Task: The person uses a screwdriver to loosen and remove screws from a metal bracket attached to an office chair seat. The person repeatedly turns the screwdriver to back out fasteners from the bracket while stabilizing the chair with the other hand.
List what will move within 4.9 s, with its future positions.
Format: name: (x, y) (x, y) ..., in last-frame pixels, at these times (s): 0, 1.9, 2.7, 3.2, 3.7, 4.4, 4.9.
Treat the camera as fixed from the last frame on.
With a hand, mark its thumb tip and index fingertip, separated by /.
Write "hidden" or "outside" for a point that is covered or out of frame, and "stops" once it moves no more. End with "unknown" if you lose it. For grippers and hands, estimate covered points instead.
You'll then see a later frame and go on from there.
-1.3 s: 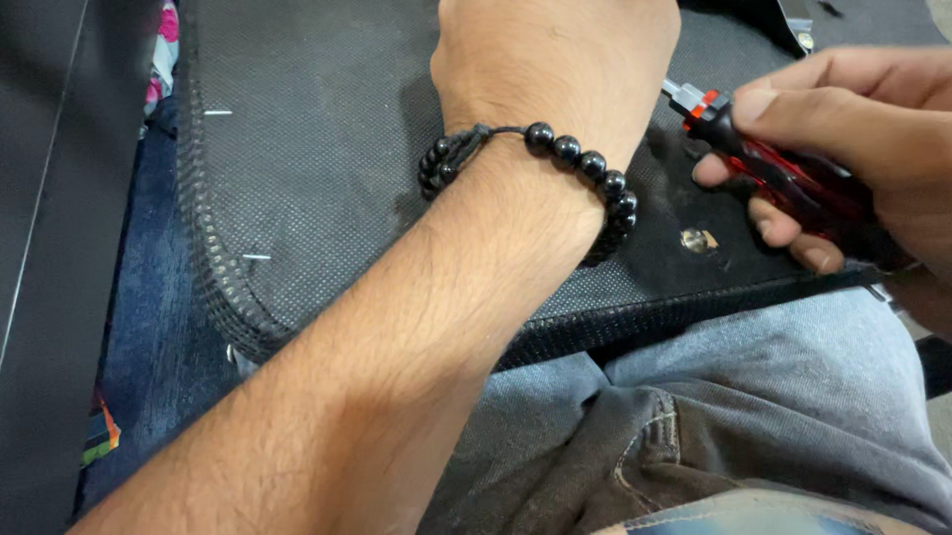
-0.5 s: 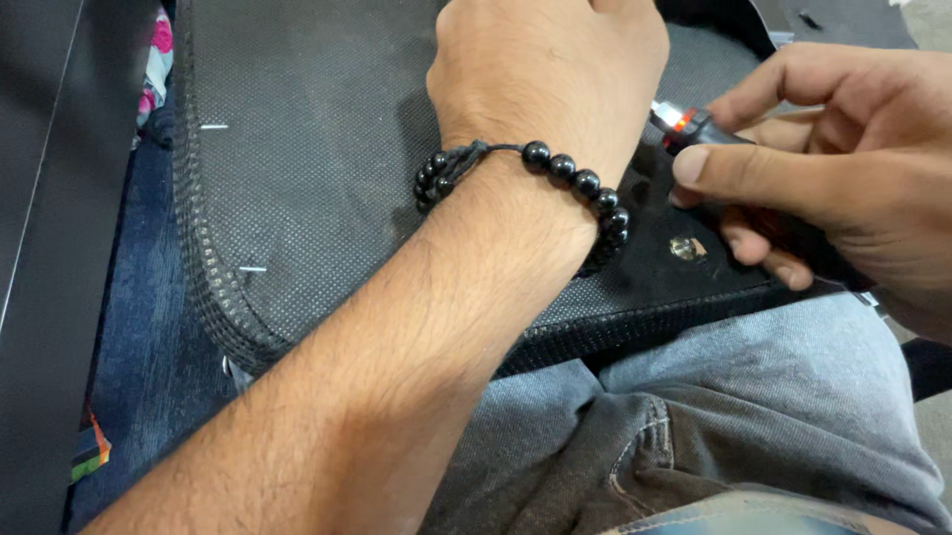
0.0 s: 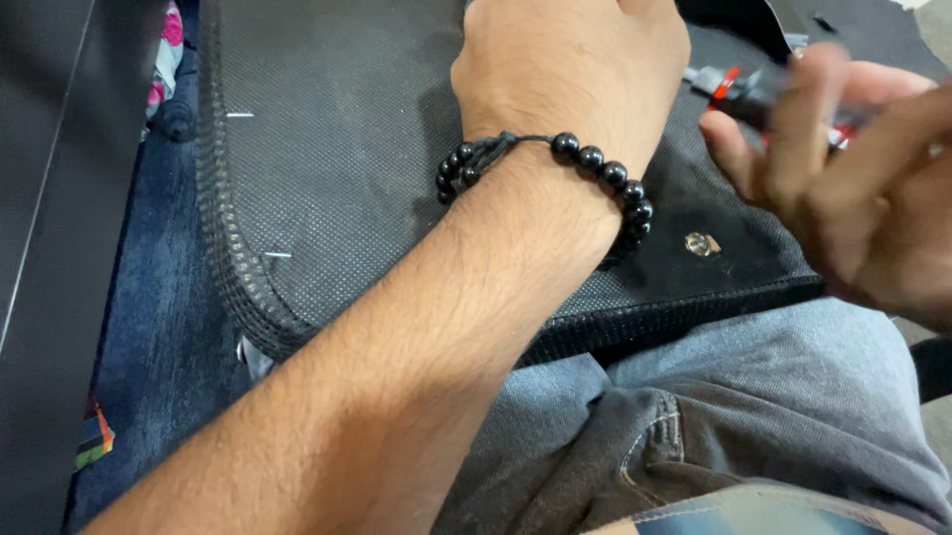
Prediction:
red and black screwdriver: (759, 101) (774, 128) (716, 149) (741, 167) (743, 177) (762, 124) (733, 149)
left hand: outside/(597, 5) outside/(607, 15) outside/(598, 20) outside/(591, 47) outside/(584, 18) outside/(563, 31) outside
right hand: (821, 75)/(687, 126) (771, 88)/(741, 107) (689, 164)/(698, 159) (744, 98)/(693, 162) (697, 111)/(685, 181) (855, 9)/(732, 128) (838, 144)/(756, 177)

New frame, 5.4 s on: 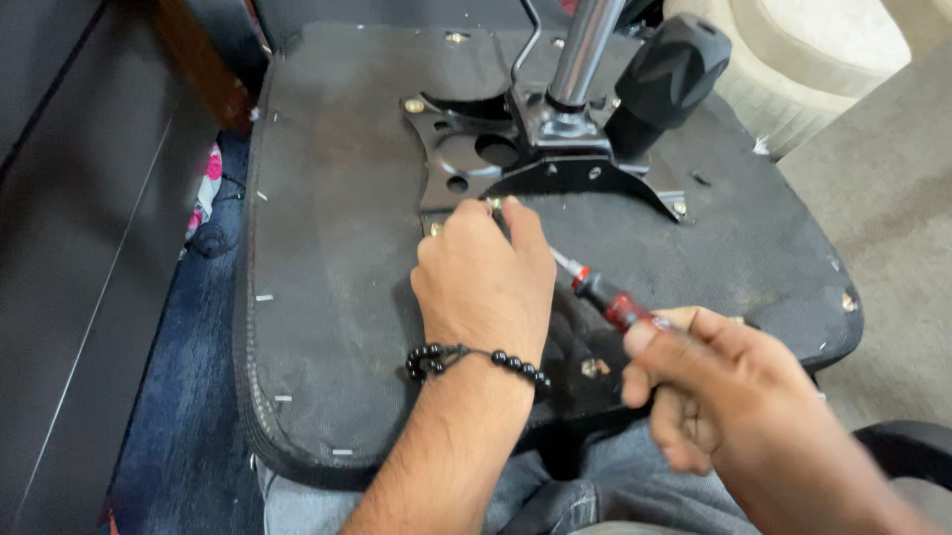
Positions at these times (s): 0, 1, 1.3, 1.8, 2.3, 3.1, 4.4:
red and black screwdriver: (613, 305) (628, 305) (633, 285) (646, 280) (633, 279) (622, 294) (602, 313)
left hand: (515, 192)/(497, 227) (502, 204)/(497, 234) (507, 207)/(501, 228) (511, 204)/(502, 230) (512, 202)/(496, 211) (520, 210)/(485, 203) (524, 208)/(485, 193)
right hand: (649, 333)/(635, 351) (661, 311)/(647, 348) (659, 292)/(626, 309) (663, 311)/(649, 292) (673, 265)/(614, 303) (648, 286)/(625, 318) (596, 288)/(589, 336)

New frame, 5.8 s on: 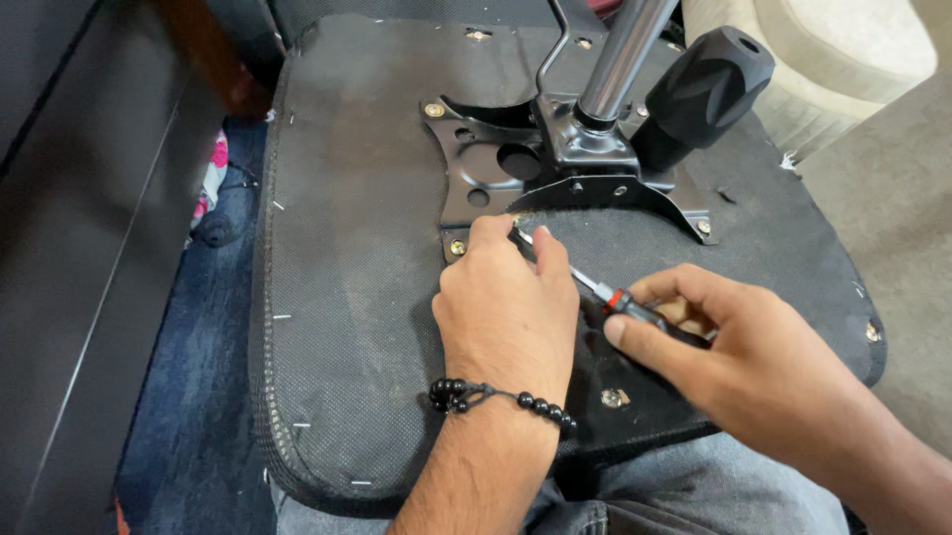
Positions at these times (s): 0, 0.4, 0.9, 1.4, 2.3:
red and black screwdriver: (637, 315) (626, 335) (628, 306) (635, 311) (647, 327)
left hand: (542, 227)/(519, 233) (543, 233)/(512, 227) (556, 232)/(518, 230) (556, 242)/(525, 233) (551, 230)/(526, 237)
right hand: (621, 335)/(635, 329) (618, 368)/(625, 326) (641, 301)/(633, 331) (642, 327)/(633, 325) (664, 303)/(641, 354)

